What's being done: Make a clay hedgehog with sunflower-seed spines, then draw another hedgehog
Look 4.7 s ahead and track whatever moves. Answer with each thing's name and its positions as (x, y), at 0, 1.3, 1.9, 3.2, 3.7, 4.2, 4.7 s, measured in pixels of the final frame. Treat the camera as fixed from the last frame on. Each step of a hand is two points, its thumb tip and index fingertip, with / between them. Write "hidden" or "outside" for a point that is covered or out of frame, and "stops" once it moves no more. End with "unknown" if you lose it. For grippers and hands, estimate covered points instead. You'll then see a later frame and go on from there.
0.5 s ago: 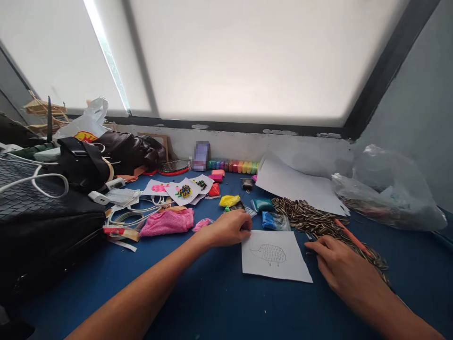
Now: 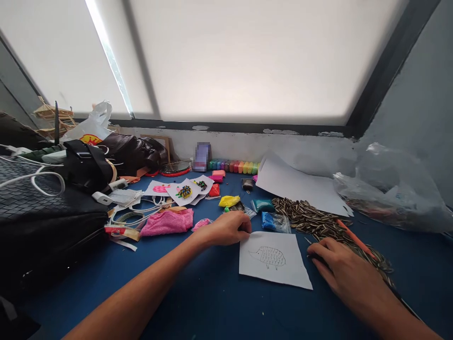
white paper with hedgehog drawing: (272, 257) (278, 261) (280, 264) stops
small clear bag of green clay: (244, 209) (242, 214) (257, 213) (274, 223) (275, 225) (281, 239) (282, 227)
left hand: (243, 236)/(247, 236) (230, 220)/(235, 217) (261, 213)/(262, 199) (278, 231)/(270, 220) (274, 232)/(267, 228) (280, 232)/(273, 238) (285, 245)/(279, 241)
right hand: (313, 257)/(307, 257) (302, 266)/(280, 251) (292, 263)/(281, 261) (285, 228)/(282, 241) (286, 232)/(284, 248) (286, 233)/(285, 248) (292, 231)/(287, 234)

